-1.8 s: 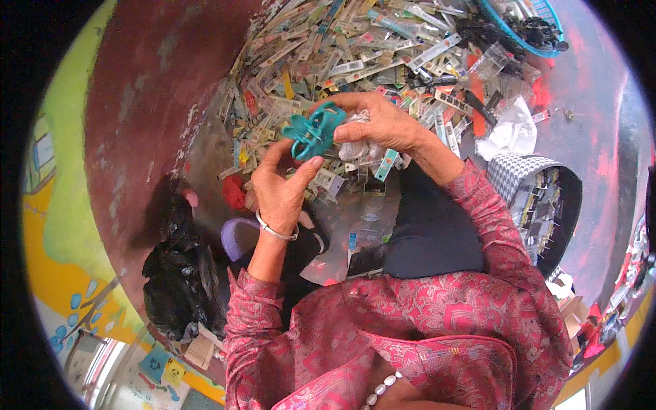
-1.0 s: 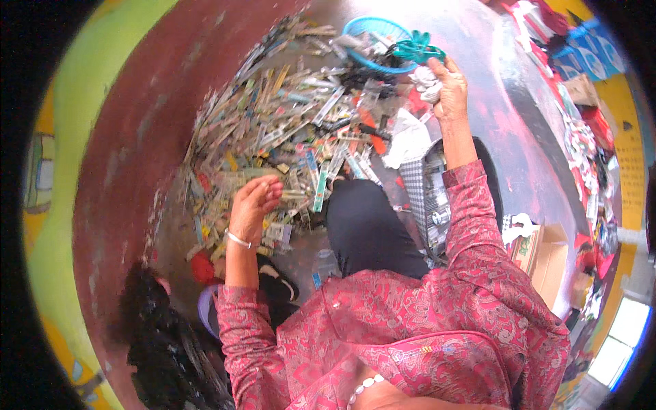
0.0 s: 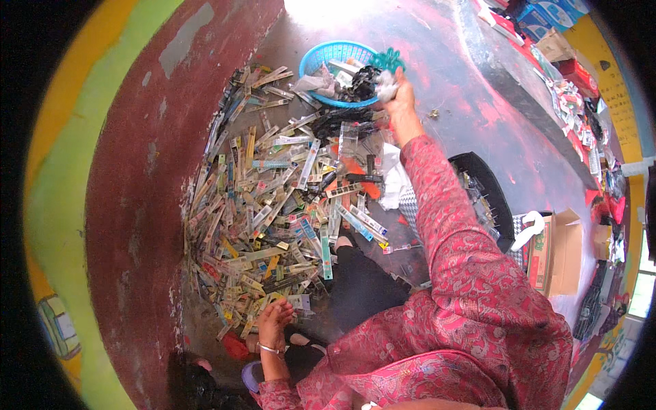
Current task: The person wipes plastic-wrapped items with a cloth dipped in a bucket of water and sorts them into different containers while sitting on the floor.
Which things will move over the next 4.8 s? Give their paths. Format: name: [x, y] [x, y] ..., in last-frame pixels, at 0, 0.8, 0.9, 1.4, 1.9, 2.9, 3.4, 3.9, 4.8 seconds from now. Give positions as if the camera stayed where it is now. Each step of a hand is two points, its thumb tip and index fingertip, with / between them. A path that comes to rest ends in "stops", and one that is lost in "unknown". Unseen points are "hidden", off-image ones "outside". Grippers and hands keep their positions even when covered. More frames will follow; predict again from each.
teal hair claw clip: [387, 61] [338, 59] [338, 59] [338, 59] [338, 59] hidden hidden hidden hidden
crumpled white wiping cloth: [385, 87] [357, 105] [368, 120] [303, 208] [302, 199] [301, 184] [319, 151] hidden hidden
left hand: [277, 305]/[283, 301] [281, 313]/[288, 310] [281, 314]/[287, 310] [225, 325]/[231, 321] [233, 334]/[239, 329] [254, 317]/[261, 313] [257, 316]/[263, 312] [265, 313]/[272, 310] [268, 317]/[273, 313]
right hand: [398, 68]/[388, 70] [358, 88]/[353, 88] [367, 103]/[361, 105] [294, 209]/[284, 209] [310, 263]/[302, 260] [294, 175]/[290, 175] [306, 135]/[302, 135] [290, 215]/[293, 214] [318, 213]/[315, 207]

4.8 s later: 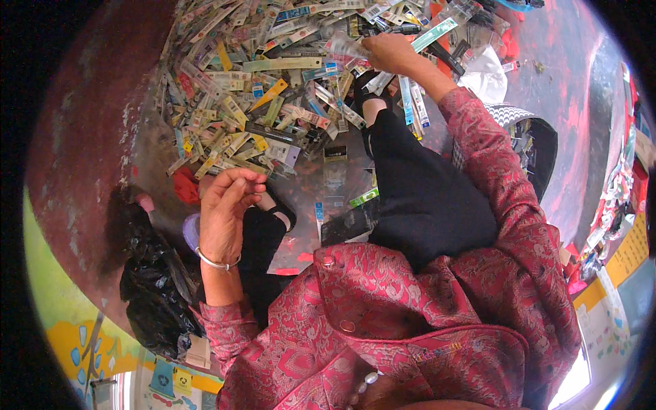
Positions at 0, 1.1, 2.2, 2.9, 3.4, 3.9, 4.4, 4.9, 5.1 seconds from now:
crumpled white wiping cloth: hidden [321, 175] hidden hidden [383, 49] [301, 141] [317, 105] [303, 166] hidden
bunch of plastic-wrapped pen refill packets: [346, 47] [200, 175] [199, 170] [203, 168] [207, 164] [228, 161] [215, 159] [247, 133] [232, 152]
left hand: [242, 178]/[252, 173] [178, 156]/[191, 149] [215, 163]/[220, 152] [220, 162]/[224, 153] [226, 157]/[232, 150] [258, 166]/[257, 145] [202, 148]/[234, 135] [249, 141]/[260, 135] [243, 152]/[256, 146]
right hand: [371, 59]/[370, 50] [281, 187]/[290, 190] [326, 72]/[323, 66] [351, 9]/[357, 3] [367, 32]/[367, 32] [274, 154]/[265, 148] [284, 93]/[279, 94] [273, 170]/[270, 160] [268, 184]/[270, 170]

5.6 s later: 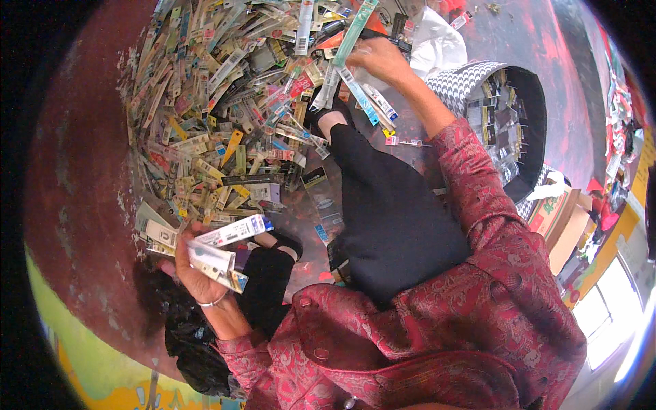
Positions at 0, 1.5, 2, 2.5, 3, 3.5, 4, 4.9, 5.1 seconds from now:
crumpled white wiping cloth: hidden hidden [231, 296] [228, 286] [221, 325] [168, 389] [71, 353] [244, 397] [233, 323]
bunch of plastic-wrapped pen refill packets: [200, 249] [162, 345] [125, 335] [130, 356] [191, 335] [202, 343] [232, 350] [226, 390] [211, 333]
left hand: [179, 238]/[189, 233] [171, 353]/[152, 323] [123, 345]/[104, 322] [158, 368]/[133, 337] [221, 352]/[222, 324] [212, 358]/[205, 324] [260, 371]/[241, 322] [243, 396]/[262, 373] [258, 368]/[225, 304]
right hand: [347, 61]/[354, 59] [202, 359]/[201, 332] [164, 300]/[187, 292] [163, 294]/[190, 277] [176, 352]/[165, 303] outside/[124, 385] unknown

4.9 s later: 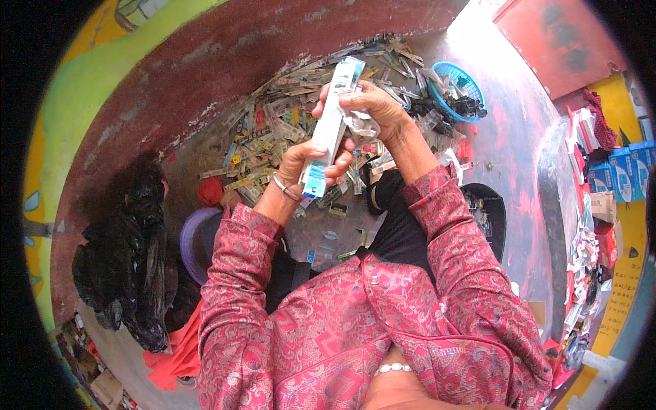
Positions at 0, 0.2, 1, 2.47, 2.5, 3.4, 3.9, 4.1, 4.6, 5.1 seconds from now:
crumpled white wiping cloth: [361, 122] [362, 124] [369, 73] [356, 122] [354, 122] [343, 90] [368, 72] [377, 67] [357, 132] [357, 124]
bunch of plastic-wrapped pen refill packets: [331, 125] [341, 121] [325, 116] [319, 118] [318, 118] [326, 128] [324, 125] [335, 129] [325, 116] [322, 115]
left hand: [317, 147]/[353, 146] [343, 150]/[346, 130] [341, 142]/[349, 118] [334, 141]/[340, 122] [335, 142]/[340, 123] [342, 158]/[347, 137] [337, 149]/[337, 134] [345, 161]/[347, 137] [341, 142]/[345, 126] [331, 137]/[340, 121]
right hand: [341, 97]/[322, 97] [337, 98]/[336, 98] [372, 61]/[372, 65] [332, 100]/[331, 99] [331, 102]/[330, 100] [341, 79]/[342, 63] [322, 113]/[313, 104] [402, 49]/[404, 39] [336, 108]/[334, 108] [336, 91]/[330, 96]

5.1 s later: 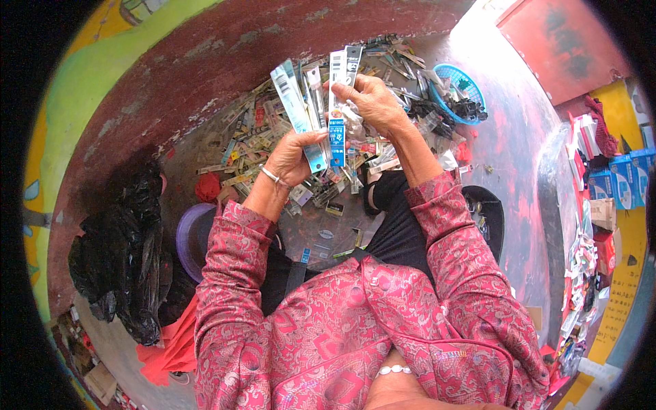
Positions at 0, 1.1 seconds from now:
crumpled white wiping cloth: [354, 121] [318, 125]
bunch of plastic-wrapped pen refill packets: [319, 111] [335, 153]
left hand: [327, 133]/[336, 117] [351, 165]/[352, 152]
right hand: [333, 87]/[327, 93] [319, 107]/[304, 89]

